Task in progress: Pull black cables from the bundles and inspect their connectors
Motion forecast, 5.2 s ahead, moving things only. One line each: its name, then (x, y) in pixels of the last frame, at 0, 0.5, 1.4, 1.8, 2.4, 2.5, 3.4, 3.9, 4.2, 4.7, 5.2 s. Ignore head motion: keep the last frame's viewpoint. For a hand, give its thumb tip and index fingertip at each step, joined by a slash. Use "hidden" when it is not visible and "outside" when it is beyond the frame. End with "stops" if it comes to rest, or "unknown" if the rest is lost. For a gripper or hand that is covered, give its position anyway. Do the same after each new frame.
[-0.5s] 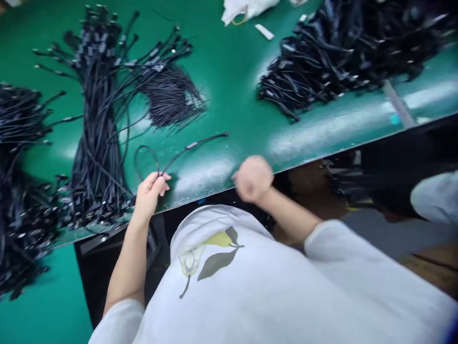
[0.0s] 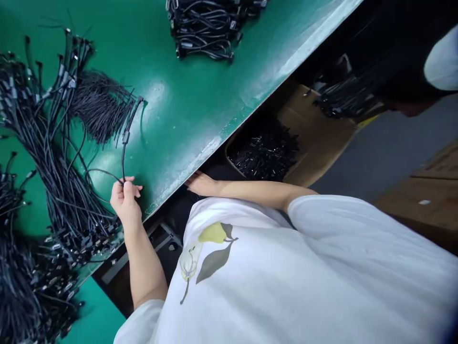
black cable: (122, 178) (120, 182) (103, 220) (127, 237) (146, 203) (145, 211) (140, 200) (145, 199) (143, 203) (152, 195) (154, 205)
left hand: (130, 180)/(134, 178) (133, 186)/(136, 180) (58, 279)/(83, 261) (118, 268)/(136, 248) (150, 223)/(162, 211) (145, 225)/(161, 214) (125, 207)/(149, 206) (139, 211)/(157, 202) (145, 218)/(165, 210) (156, 204)/(171, 197) (150, 205)/(174, 200)
right hand: (191, 190)/(188, 187) (204, 196)/(196, 198) (159, 154)/(156, 155) (170, 146)/(176, 137) (162, 219)/(171, 215) (145, 212)/(159, 209) (134, 195)/(153, 191) (121, 179)/(158, 182) (126, 189)/(133, 189) (126, 201)/(135, 187) (119, 191)/(122, 181)

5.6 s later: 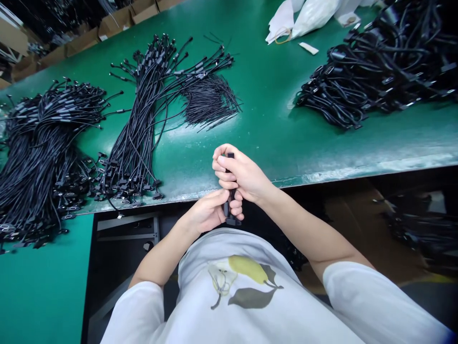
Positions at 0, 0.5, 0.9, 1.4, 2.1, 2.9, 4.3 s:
black cable: (230, 193) (202, 178) (195, 171) (215, 220) (225, 205) (209, 165) (215, 191)
left hand: (234, 190)/(240, 199) (192, 167)/(201, 172) (192, 165)/(204, 172) (218, 208)/(217, 223) (224, 206)/(221, 214) (201, 168)/(207, 180) (223, 187)/(217, 188)
right hand: (215, 157)/(217, 157) (209, 193)/(214, 177) (216, 192)/(207, 192) (221, 217)/(217, 207) (231, 206)/(234, 207) (224, 89)/(225, 92) (221, 196)/(218, 187)

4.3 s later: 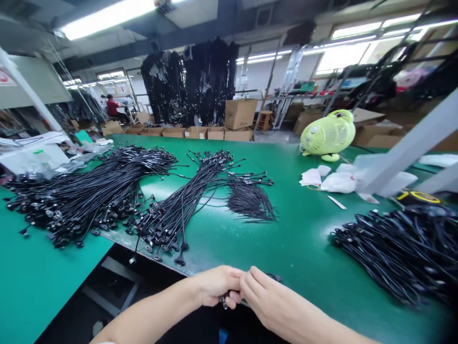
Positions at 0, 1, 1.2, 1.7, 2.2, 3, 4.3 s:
black cable: (243, 290) (259, 268) (247, 291) (255, 277) (245, 287) (235, 265) hidden
black twist tie: hidden hidden hidden (254, 273) (246, 281) hidden hidden
left hand: (257, 290)/(247, 287) (257, 305)/(282, 316) (252, 283)/(268, 285) (242, 285)/(256, 268) (247, 279)/(252, 273) (240, 246)/(238, 260) (189, 208)/(189, 206)
right hand: (248, 301)/(245, 287) (261, 263)/(267, 282) (257, 275)/(261, 295) (255, 269)/(255, 286) (253, 282)/(245, 289) (243, 281)/(241, 282) (285, 243)/(278, 237)

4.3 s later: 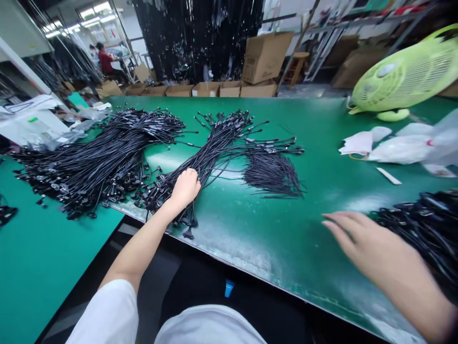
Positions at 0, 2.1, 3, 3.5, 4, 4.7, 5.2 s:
black cable: hidden (230, 249) (268, 268) (268, 259) (282, 274) (265, 264) (266, 284)
left hand: (199, 182)/(199, 180) (186, 252)/(194, 249) (272, 284)/(273, 289) (248, 250)/(253, 260) (285, 280)/(283, 283) (271, 261)/(258, 275) (269, 276)/(258, 287)

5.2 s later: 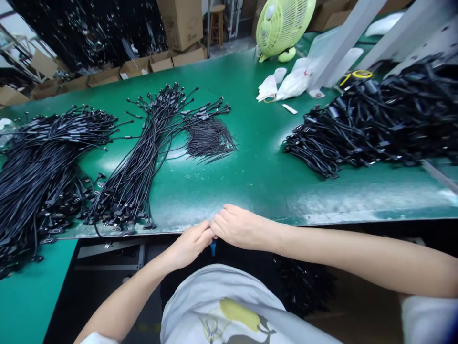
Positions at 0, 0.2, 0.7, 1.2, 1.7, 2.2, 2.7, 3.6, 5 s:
black cable: (214, 234) (213, 231) (201, 201) (208, 198) (210, 212) (218, 216) (202, 207) (207, 229) (203, 214)
black twist tie: hidden hidden hidden (199, 198) (199, 201) (199, 204) (199, 208) (206, 226) (202, 214)
left hand: (214, 227)/(210, 240) (213, 225)/(209, 242) (200, 199)/(202, 212) (206, 198)/(214, 194) (207, 215)/(211, 218) (215, 223)/(224, 226) (195, 213)/(208, 206) (202, 220)/(217, 226) (190, 216)/(195, 207)
right hand: (217, 225)/(223, 229) (216, 228)/(222, 230) (237, 130)/(234, 132) (220, 205)/(219, 209) (204, 229)/(199, 225) (219, 227)/(225, 227) (199, 208)/(209, 219) (208, 226)/(213, 237) (216, 219)/(214, 216)

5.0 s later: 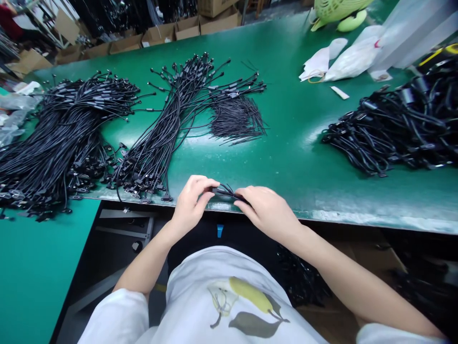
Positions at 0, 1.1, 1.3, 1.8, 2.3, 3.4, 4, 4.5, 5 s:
black cable: (225, 193) (231, 189) (256, 177) outside outside hidden hidden hidden hidden
black cable: hidden hidden hidden hidden hidden (136, 123) (121, 71) (210, 188) (174, 163)
left hand: (212, 192)/(218, 184) (231, 180)/(235, 166) (239, 187)/(239, 172) (239, 199)/(243, 192) (232, 199)/(239, 193) (123, 140)/(129, 142) (81, 218)/(92, 216) (189, 204)/(202, 194) (151, 171)/(162, 161)
right hand: (237, 200)/(234, 197) (226, 189)/(225, 184) (254, 179)/(259, 178) outside outside (287, 124)/(278, 128) outside (236, 194)/(242, 197) (275, 181)/(257, 176)

